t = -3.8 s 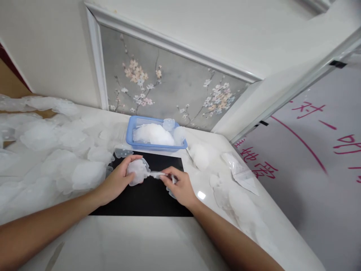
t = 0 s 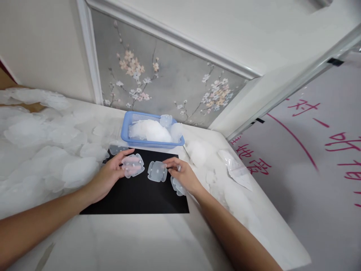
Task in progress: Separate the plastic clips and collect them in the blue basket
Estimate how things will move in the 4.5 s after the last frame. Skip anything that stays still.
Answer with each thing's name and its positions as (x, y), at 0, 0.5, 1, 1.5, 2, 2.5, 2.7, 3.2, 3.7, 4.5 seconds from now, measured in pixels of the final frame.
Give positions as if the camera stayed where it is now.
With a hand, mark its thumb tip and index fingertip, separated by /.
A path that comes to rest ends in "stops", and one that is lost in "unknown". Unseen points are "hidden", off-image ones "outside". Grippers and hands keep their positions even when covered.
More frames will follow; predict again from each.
stack of translucent plastic clips: (133, 166) (134, 168) (141, 168) (140, 168) (142, 172) (146, 169) hidden hidden hidden hidden
bunch of translucent plastic clips: (178, 186) (180, 184) (178, 187) (169, 192) (163, 189) (166, 186) (170, 156) hidden hidden hidden
heap of translucent plastic clips: (80, 171) (80, 171) (80, 171) (80, 171) (80, 171) (80, 171) (80, 171) (80, 171) (101, 177) (125, 153)
left hand: (136, 168)/(135, 150) (135, 175)/(140, 152) (138, 163)/(144, 166) (133, 172)/(142, 159) (131, 181)/(145, 160) (135, 185)/(148, 167) (134, 194)/(149, 185) (133, 200)/(148, 201) (135, 203)/(147, 206) (125, 169)/(133, 165)
right hand: (170, 170)/(163, 164) (168, 162)/(171, 166) (166, 167)/(165, 163) (154, 179)/(156, 171) (149, 181)/(149, 170) (158, 172)/(156, 173) (160, 139)/(162, 142) (86, 138)/(88, 132) (107, 182)/(86, 175) (160, 177)/(150, 174)

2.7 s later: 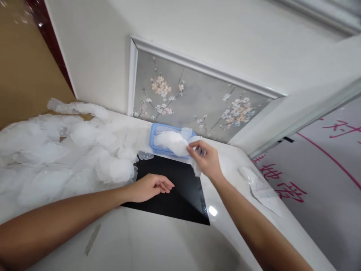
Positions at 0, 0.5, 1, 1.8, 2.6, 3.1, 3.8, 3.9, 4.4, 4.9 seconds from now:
heap of translucent plastic clips: (120, 169) (120, 169) (137, 173) (152, 156) (146, 158) stops
bunch of translucent plastic clips: hidden hidden hidden (175, 177) (187, 169) (186, 170) (186, 169) (186, 168) (186, 169) (188, 176)
translucent plastic clip: hidden hidden hidden hidden (171, 178) (162, 171) stops
left hand: (160, 192)/(174, 186) (158, 198)/(172, 201) (161, 201)/(171, 206) (152, 169)/(159, 167) (165, 178)/(175, 176) (164, 174)/(166, 168) (165, 173)/(169, 171) (165, 173)/(169, 166) (159, 176)/(167, 156) (161, 175)/(167, 157)
right hand: (187, 146)/(187, 149) (131, 139)/(130, 135) (139, 178)/(126, 169) (182, 181)/(174, 177) (191, 172)/(192, 163) (197, 170)/(192, 163) (197, 181)/(193, 159) (197, 181)/(192, 160) (196, 182)/(192, 161) (191, 170)/(186, 171)

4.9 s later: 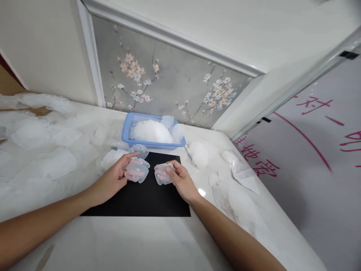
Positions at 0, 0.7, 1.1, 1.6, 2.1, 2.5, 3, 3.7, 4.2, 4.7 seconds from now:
bunch of translucent plastic clips: (164, 173) (165, 172) (169, 176) (164, 170) (159, 159) (178, 171) (174, 180) (179, 183) (178, 184) (174, 184)
translucent plastic clip: (137, 169) (139, 177) (140, 175) (157, 171) hidden hidden hidden hidden hidden hidden
small stack of translucent plastic clips: hidden hidden hidden hidden (129, 167) (137, 179) (136, 177) (138, 171) stops
left hand: (133, 177)/(141, 154) (139, 167)/(143, 167) (134, 173)/(142, 160) (130, 176)/(143, 164) (126, 173)/(137, 170) (133, 185)/(144, 174) (130, 182)/(140, 171) (136, 173)/(142, 161) (136, 176)/(141, 162) (136, 178)/(141, 162)
right hand: (166, 166)/(163, 167) (171, 163)/(166, 159) (167, 172)/(164, 165) (163, 166)/(156, 164) (146, 160)/(151, 161) (172, 176)/(164, 160) (164, 174)/(165, 176) (167, 171)/(164, 162) (167, 169)/(164, 163) (162, 175)/(166, 171)

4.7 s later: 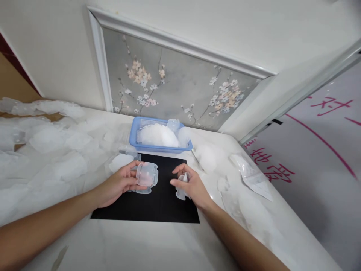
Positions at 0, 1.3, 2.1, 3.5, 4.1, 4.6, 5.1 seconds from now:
bunch of translucent plastic clips: (182, 187) (181, 191) hidden (183, 187) (184, 189) (171, 193) hidden
small stack of translucent plastic clips: (147, 175) (141, 174) (148, 179) (144, 180) (144, 179) (148, 182) (150, 185)
left hand: (144, 181)/(148, 165) (139, 160)/(140, 166) (142, 160)/(152, 166) (133, 189)/(148, 166) (133, 189)/(148, 165) (143, 191)/(153, 167) (148, 195)/(156, 167)
right hand: (170, 179)/(173, 174) (173, 173)/(169, 169) (159, 194)/(149, 191) (176, 171)/(174, 169) (178, 175)/(179, 181) (159, 191)/(153, 185) (163, 188)/(158, 190)

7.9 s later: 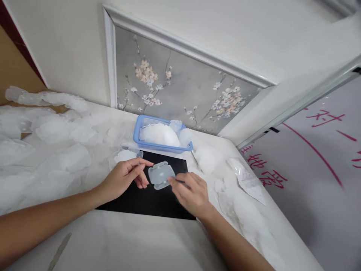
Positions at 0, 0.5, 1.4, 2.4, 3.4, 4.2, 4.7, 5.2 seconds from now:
small stack of translucent plastic clips: hidden hidden (137, 163) (143, 165) (145, 167) stops
bunch of translucent plastic clips: hidden hidden (160, 176) (183, 193) (187, 191) (188, 191) (187, 195) (185, 194)
left hand: (146, 166)/(153, 167) (136, 165)/(141, 168) (140, 158)/(139, 147) (138, 150)/(147, 150) (139, 148)/(150, 150) (139, 149)/(150, 151) (138, 150)/(149, 152) (138, 152)/(149, 152)
right hand: (174, 178)/(173, 183) (211, 197)/(205, 192) (174, 175)/(169, 177) (172, 173)/(174, 173) (179, 172)/(171, 163) (181, 176)/(170, 165) (175, 178)/(168, 171) (173, 170)/(174, 170)

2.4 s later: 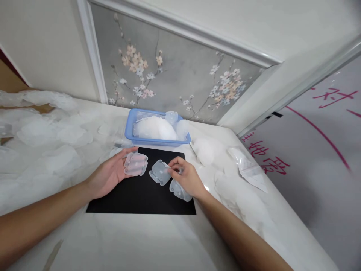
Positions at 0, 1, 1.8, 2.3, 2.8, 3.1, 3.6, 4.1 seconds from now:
left hand: (128, 148)/(139, 147) (128, 147)/(142, 147) (128, 147)/(142, 148) (128, 148)/(142, 149) (128, 151)/(141, 149) (132, 168)/(142, 153) (139, 163)/(146, 162) (139, 175)/(146, 158)
right hand: (167, 169)/(170, 169) (175, 168)/(167, 159) (177, 171)/(166, 161) (171, 174)/(163, 168) (168, 166)/(169, 166) (166, 168)/(165, 166) (169, 167)/(168, 163) (169, 166)/(168, 163)

